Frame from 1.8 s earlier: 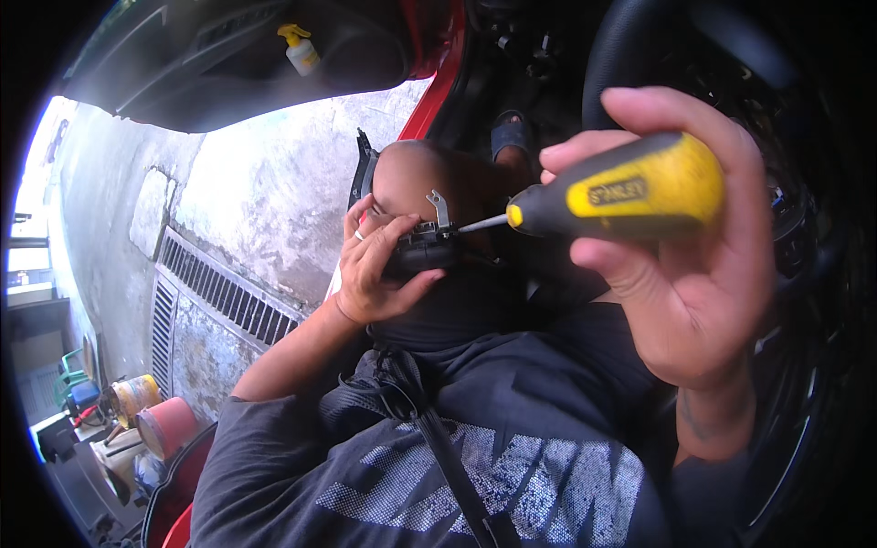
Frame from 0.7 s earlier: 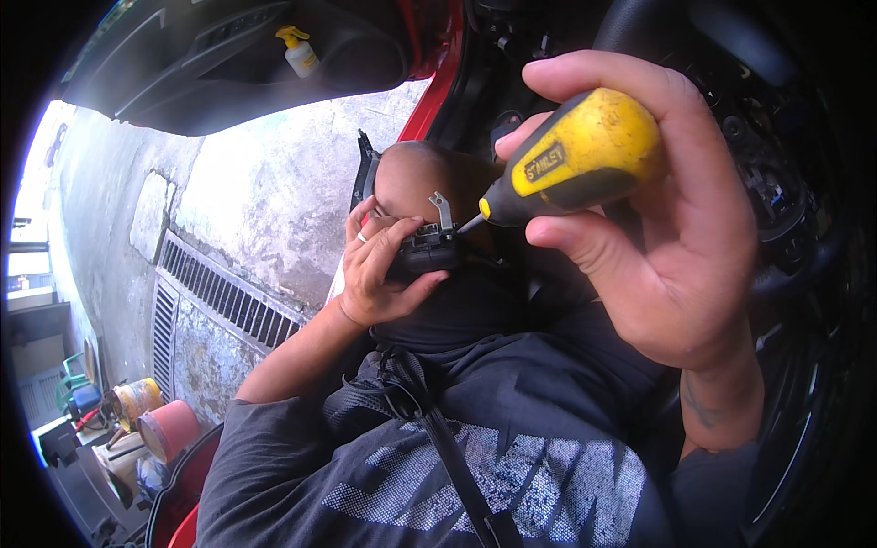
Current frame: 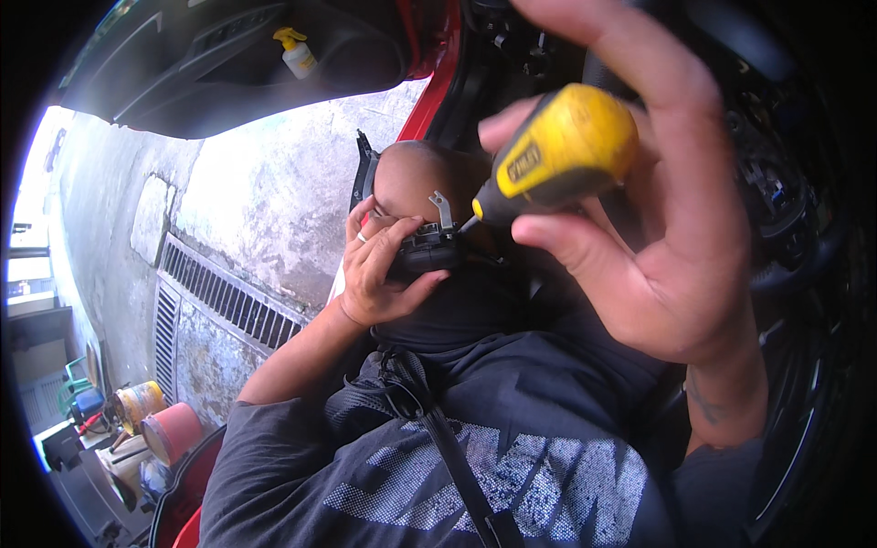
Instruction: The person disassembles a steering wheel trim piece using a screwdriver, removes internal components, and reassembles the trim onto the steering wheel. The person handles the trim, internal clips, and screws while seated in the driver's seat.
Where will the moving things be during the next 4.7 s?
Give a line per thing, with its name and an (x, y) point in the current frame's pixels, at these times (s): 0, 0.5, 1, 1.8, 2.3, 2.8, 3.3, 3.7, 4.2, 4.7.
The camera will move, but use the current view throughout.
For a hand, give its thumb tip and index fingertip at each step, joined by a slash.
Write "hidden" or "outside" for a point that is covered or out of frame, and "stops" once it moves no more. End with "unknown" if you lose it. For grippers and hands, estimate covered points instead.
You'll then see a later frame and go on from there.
yellow and black screwdriver: (548, 160) (487, 140) (449, 160) (500, 154) hidden hidden hidden (518, 215) hidden hidden
black and silver steering wheel trim with switch module: (418, 251) (419, 252) (408, 266) (422, 261) (416, 251) (425, 247) (402, 258) (431, 245) (424, 248) (418, 255)
right hand: (519, 235)/(531, 66) (538, 177)/(505, 68) (561, 192)/(535, 118) (595, 203)/(580, 137) (566, 208)/(555, 138) (546, 219)/(534, 159) (569, 232)/(561, 174) (585, 187)/(580, 141) (594, 197)/(594, 156) (592, 184)/(593, 144)

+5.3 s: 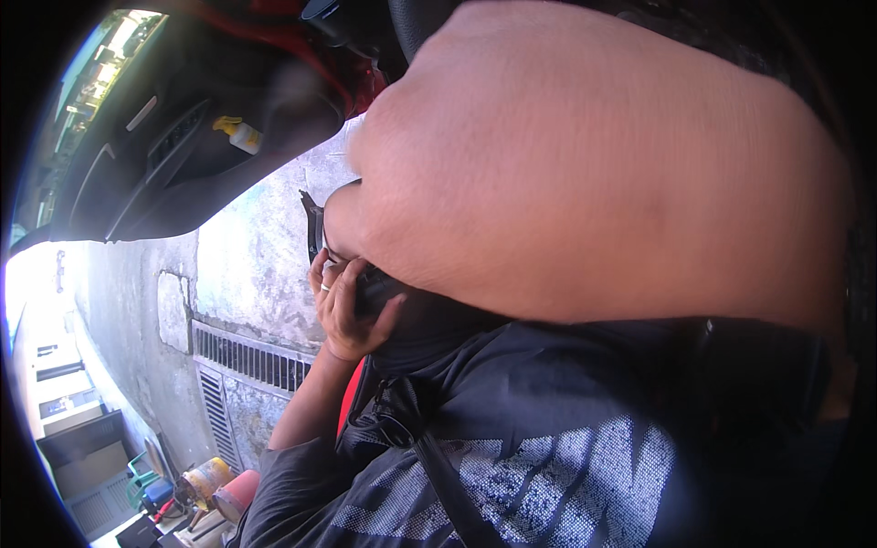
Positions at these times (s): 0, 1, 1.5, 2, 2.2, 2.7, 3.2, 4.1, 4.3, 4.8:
yellow and black screwdriver: hidden (603, 354) (482, 296) hidden hidden hidden hidden hidden hidden hidden
black and silver steering wheel trim with switch module: (370, 290) (384, 295) (389, 296) (391, 300) (393, 300) (396, 297) (394, 292) (395, 291) (393, 290) (360, 288)
left hand: (393, 298)/(360, 266) (398, 298)/(366, 274) (403, 296)/(373, 276) (398, 305)/(376, 283) (396, 310)/(380, 284) (395, 302)/(381, 279) (395, 296)/(384, 275) (398, 294)/(384, 272) (395, 294)/(380, 273) (391, 302)/(404, 322)
right hand: (434, 204)/(441, 166) (633, 384)/(638, 360) (450, 292)/(440, 279) (440, 292)/(419, 282) (440, 293)/(421, 284) (437, 287)/(430, 279) (430, 285)/(434, 278) (432, 288)/(432, 280) (434, 287)/(430, 274) (488, 217)/(410, 251)

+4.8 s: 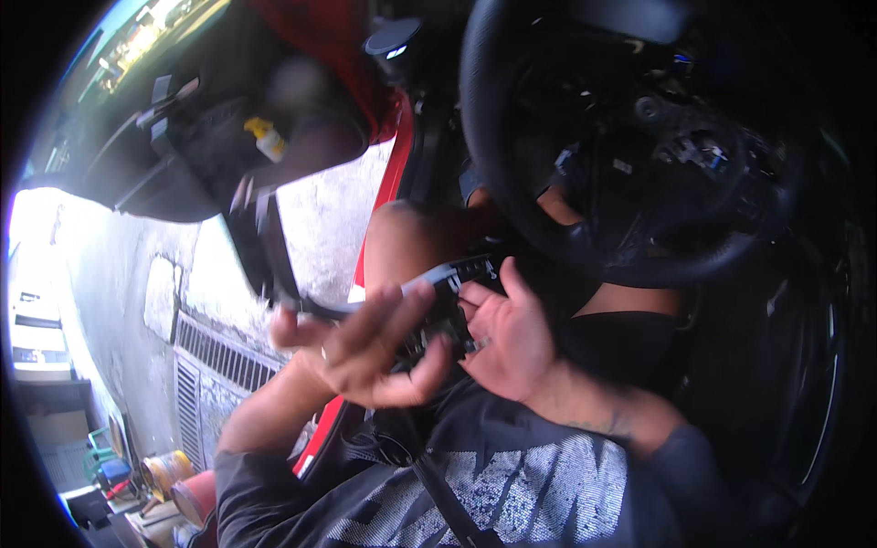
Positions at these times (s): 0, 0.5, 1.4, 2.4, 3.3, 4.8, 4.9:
black and silver steering wheel trim with switch module: (384, 308) (281, 265) (275, 191) (314, 227) (376, 287) (418, 349) (417, 349)
left hand: (417, 327)/(429, 348) (345, 263)/(386, 272) (368, 272)/(288, 191) (297, 229)/(263, 214) (343, 336)/(339, 261) (466, 354)/(444, 288) (467, 353)/(442, 288)
right hand: (511, 259)/(434, 280) (407, 164)/(331, 180) (490, 104)/(411, 105) (542, 99)/(472, 101) (484, 287)/(433, 178) (462, 322)/(461, 303) (464, 319)/(464, 303)

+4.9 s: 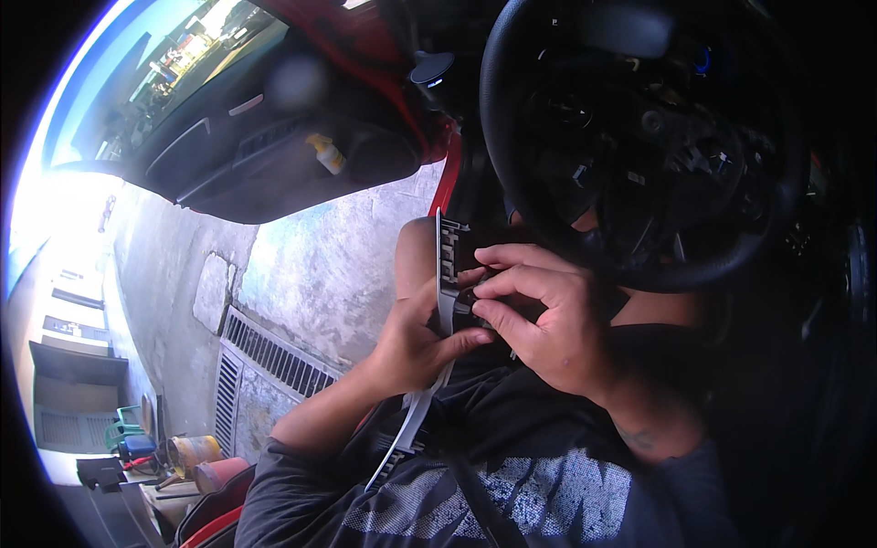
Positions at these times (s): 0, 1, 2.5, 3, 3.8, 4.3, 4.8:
black and silver steering wheel trim with switch module: (445, 329) (473, 369) (489, 372) (487, 371) (475, 351) (474, 327) (429, 268)
left hand: (489, 339)/(473, 282) (481, 352)/(520, 338) (510, 368)/(537, 346) (509, 369)/(538, 349) (473, 285)/(517, 290) (450, 267)/(494, 249) (406, 215)/(446, 202)
right hand: (485, 303)/(486, 289) (530, 347)/(537, 337) (518, 326)/(519, 317) (524, 321)/(523, 313) (593, 314)/(583, 326) (651, 364)/(641, 344) (636, 322)/(632, 307)

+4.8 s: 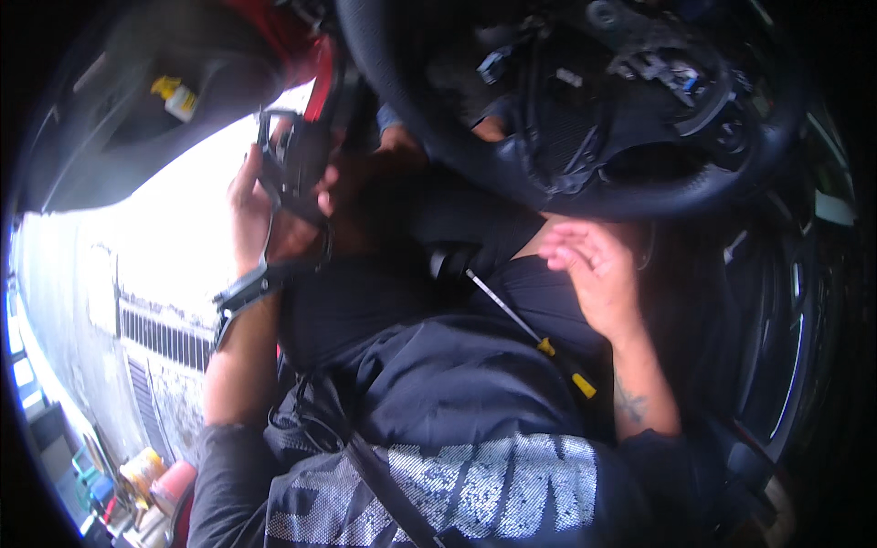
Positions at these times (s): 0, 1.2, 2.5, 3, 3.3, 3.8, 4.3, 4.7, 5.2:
yellow and black screwdriver: (543, 344) (543, 344) (628, 331) (625, 331) (626, 329) (630, 321) (632, 315) (632, 310) (619, 316)
black and silver steering wheel trim with switch module: (285, 212) (441, 263) (465, 299) (465, 300) (465, 300) (464, 299) (464, 298) (463, 294) (464, 302)
left hand: (249, 149)/(300, 121) (454, 174)/(495, 193) (478, 188)/(529, 231) (479, 189)/(530, 230) (479, 189)/(531, 230) (478, 190)/(531, 229) (476, 189)/(530, 226) (474, 188)/(528, 226) (478, 196)/(522, 230)
right hand: (561, 250)/(554, 232) (591, 356)/(602, 335) (674, 382)/(716, 336) (673, 381)/(714, 333) (675, 380)/(716, 332) (683, 365)/(717, 318) (688, 357)/(720, 309) (692, 352)/(716, 306) (670, 352)/(688, 317)

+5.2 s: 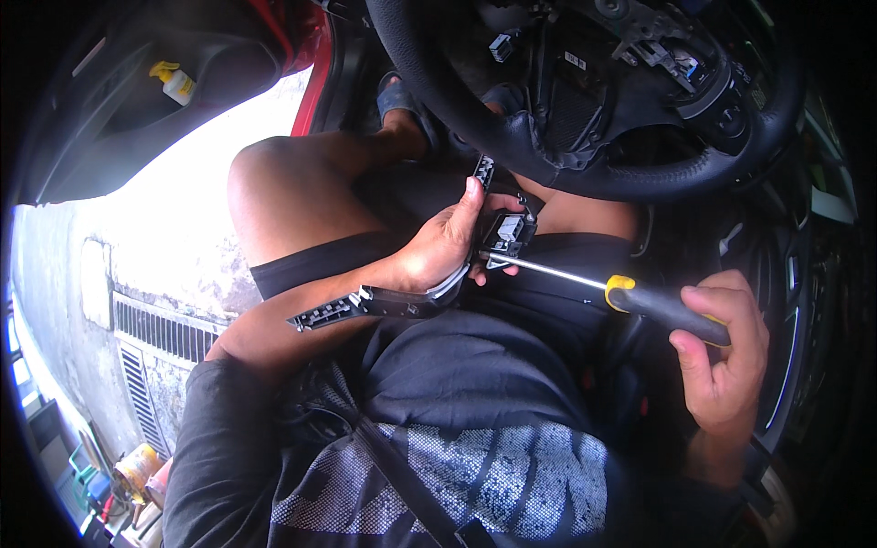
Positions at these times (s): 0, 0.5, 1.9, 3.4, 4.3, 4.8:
yellow and black screwdriver: (619, 292) (624, 290) (615, 308) stops
left hand: (474, 173)/(518, 210) (476, 174)/(521, 213) (483, 185)/(525, 227) (491, 192)/(528, 232) (488, 185)/(529, 228) (487, 183)/(532, 227)
right hand: (671, 331)/(690, 296) (679, 330)/(703, 273) (642, 325)/(633, 321) (653, 341)/(650, 312) (669, 353)/(678, 303) (660, 352)/(671, 303)

